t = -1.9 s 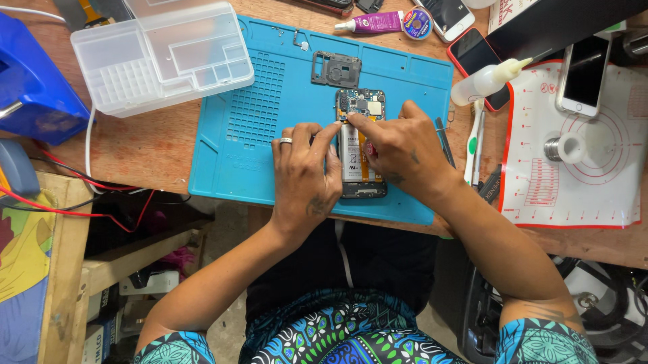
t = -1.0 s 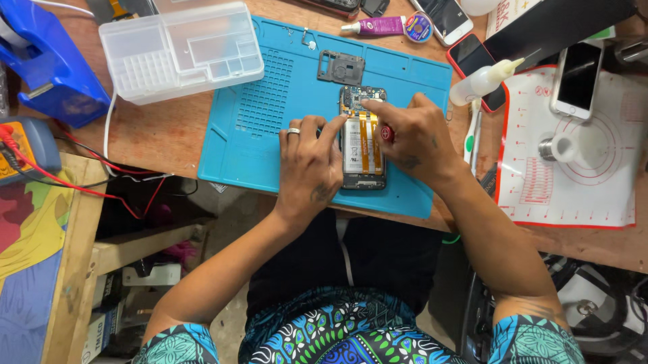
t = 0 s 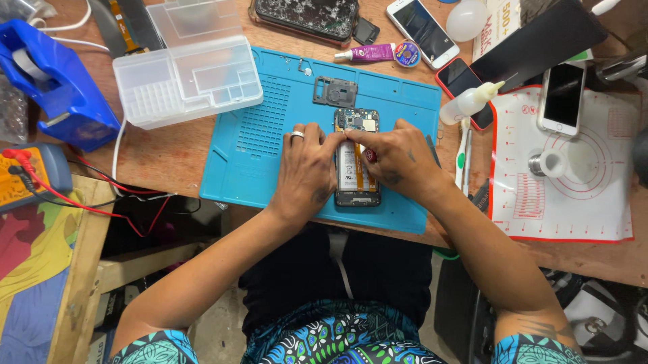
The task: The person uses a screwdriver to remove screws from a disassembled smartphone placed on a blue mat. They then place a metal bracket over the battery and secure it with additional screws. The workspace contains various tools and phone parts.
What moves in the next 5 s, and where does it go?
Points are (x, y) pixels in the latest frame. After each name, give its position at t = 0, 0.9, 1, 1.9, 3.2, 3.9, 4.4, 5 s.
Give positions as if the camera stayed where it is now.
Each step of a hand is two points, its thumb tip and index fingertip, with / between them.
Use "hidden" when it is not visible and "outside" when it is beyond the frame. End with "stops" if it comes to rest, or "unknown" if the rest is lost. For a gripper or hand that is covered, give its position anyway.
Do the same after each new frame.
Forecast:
black motherboard cover bracket: (335, 92) (342, 84) (342, 84) (364, 113) stops
red-capped precision screwdriver: (371, 155) (413, 114) (414, 112) (413, 118) (394, 118) stops
left hand: (326, 154)/(341, 132) (320, 98)/(327, 68) (320, 99)/(326, 67) (352, 135)/(351, 101) (340, 116)/(344, 95) (345, 128)/(344, 108) (354, 134)/(355, 107) (356, 131)/(350, 108)
right hand: (365, 154)/(347, 135) (403, 124)/(407, 88) (406, 124)/(409, 85) (401, 121)/(400, 97) (374, 117)/(375, 102) (371, 125)/(376, 116) stops

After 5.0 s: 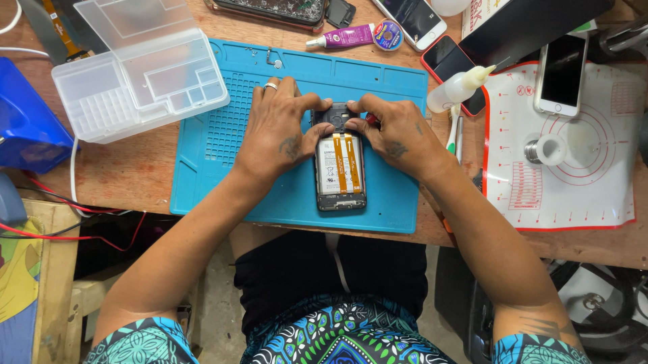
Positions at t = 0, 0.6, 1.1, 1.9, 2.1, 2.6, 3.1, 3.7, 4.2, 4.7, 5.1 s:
opened smartphone with exposed battery: (339, 158) (339, 159) (342, 172) (344, 173) (345, 170) (351, 174) (359, 183) (342, 157) (341, 159) (347, 161) (347, 162)
black motherboard cover bracket: (337, 117) (338, 118) (341, 131) (342, 130) (343, 127) (355, 142) (360, 167) (342, 116) (340, 120) stops
red-capped precision screwdriver: (372, 119) (370, 115) (373, 118) (377, 114) (387, 106) (416, 120) (434, 149) (393, 109) (376, 108) (374, 111) (368, 114)
left hand: (332, 131)/(325, 106) (331, 135)/(318, 105) (338, 144)/(321, 118) (349, 227)/(331, 191) (351, 224)/(326, 180) (345, 126)/(345, 127) (349, 170)/(356, 156) (329, 131)/(333, 122) (358, 187)/(320, 119) (350, 223)/(344, 154) (352, 223)/(346, 166)
right hand: (346, 125)/(356, 114) (345, 136)/(356, 103) (347, 150)/(365, 119) (347, 136)/(373, 120) (352, 132)/(374, 120) (368, 147)/(370, 131) (377, 171)/(379, 151) (355, 122)/(354, 103) (349, 129)/(360, 105) (350, 129)/(369, 112) (346, 134)/(363, 112)

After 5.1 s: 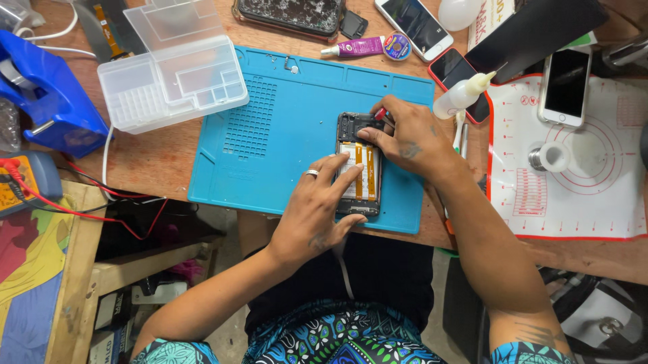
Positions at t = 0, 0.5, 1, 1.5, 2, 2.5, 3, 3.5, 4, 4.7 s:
black motherboard cover bracket: (358, 127) (362, 121) (375, 131) (377, 134) (372, 133) stops
red-capped precision screwdriver: (383, 116) (387, 116) (397, 110) (400, 110) (410, 103) (444, 100) (378, 130) (353, 122) (398, 97) (404, 103)
left hand: (362, 221)/(359, 164) (368, 164)/(368, 126) (366, 146)/(366, 123) (369, 140)/(373, 118) (375, 141)/(372, 120) (343, 120)/(373, 112) (290, 75)/(311, 70) (291, 68)/(308, 64) (329, 110)/(334, 100) (349, 126)/(345, 122)
right hand: (360, 135)/(377, 115) (372, 126)/(381, 113) (381, 122)/(383, 114) (384, 123)/(386, 114) (402, 110)/(407, 108) (443, 93)/(433, 88) (365, 135)/(386, 108) (342, 126)/(358, 106) (396, 92)/(419, 68) (400, 96)/(424, 74)

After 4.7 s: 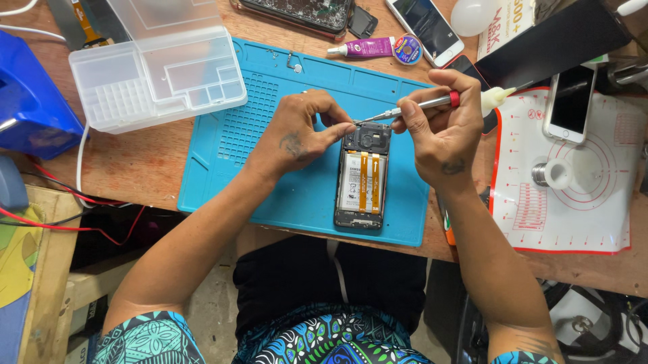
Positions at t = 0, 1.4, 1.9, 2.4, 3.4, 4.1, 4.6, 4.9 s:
red-capped precision screwdriver: (410, 109) (410, 118) (439, 109) (434, 110) (418, 105) (423, 105) stops
left hand: (352, 130)/(347, 125) (358, 136)/(353, 131) (369, 150)/(381, 138) (371, 158)/(382, 141) (371, 152)/(386, 135) (372, 152)/(389, 130) (366, 147)/(386, 132) (364, 146)/(386, 131)
right hand: (407, 102)/(432, 81) (389, 127)/(424, 88) (420, 109)/(449, 74) (412, 113)/(439, 76) (410, 97)/(427, 89) (407, 97)/(429, 91) (409, 104)/(433, 89) (405, 103)/(430, 90)

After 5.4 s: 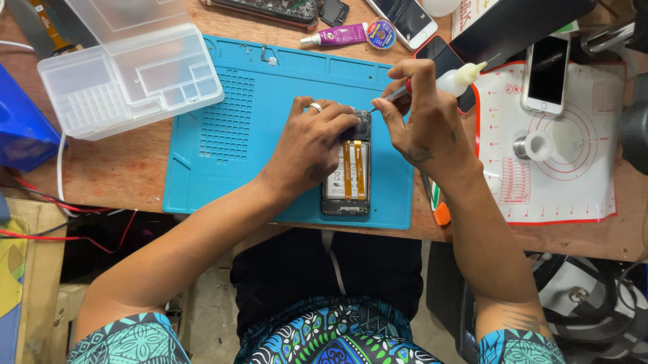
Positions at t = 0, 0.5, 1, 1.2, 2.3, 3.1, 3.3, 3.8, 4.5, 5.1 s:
red-capped precision screwdriver: (394, 96) (388, 78) (387, 73) (392, 70) (403, 66) (396, 68) (394, 69) (392, 68) (415, 71) (358, 128)
left hand: (344, 135)/(356, 126) (271, 88)/(279, 67) (254, 46)/(257, 29) (257, 43)/(260, 35) (334, 110)/(337, 103) (335, 102)/(333, 103) (335, 102)/(334, 101) (340, 105)/(337, 104) (324, 138)/(329, 126) (325, 145)/(329, 128)
right hand: (377, 100)/(399, 74) (369, 76)/(400, 43) (364, 73)/(402, 47) (369, 71)/(406, 47) (379, 65)/(416, 43) (373, 66)/(406, 43) (371, 66)/(403, 42) (371, 67)/(403, 43) (396, 74)/(401, 35) (349, 128)/(339, 112)

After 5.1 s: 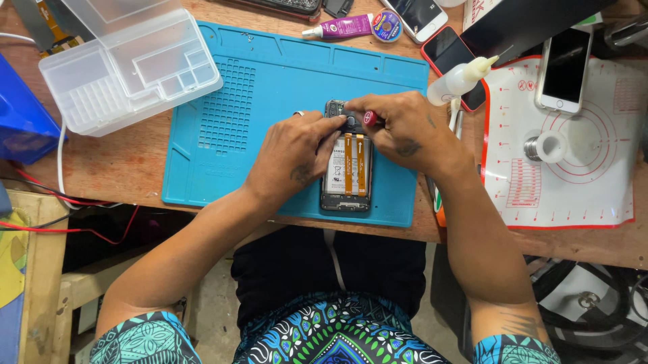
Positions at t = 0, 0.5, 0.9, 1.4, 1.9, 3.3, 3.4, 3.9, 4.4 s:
red-capped precision screwdriver: (372, 119) (374, 86) (403, 83) (377, 85) (381, 80) stops
left hand: (337, 136)/(341, 119) (332, 133)/(341, 119) (335, 134)/(341, 121) (336, 133)/(341, 120) (335, 133)/(341, 120) (334, 133)/(341, 120) (334, 133)/(341, 120) (330, 126)/(337, 115) (303, 101)/(306, 97)
right hand: (362, 120)/(352, 102) (352, 85)/(358, 86) (379, 79)/(379, 78) (355, 92)/(366, 82) (355, 93)/(365, 85) (355, 93)/(366, 82) stops

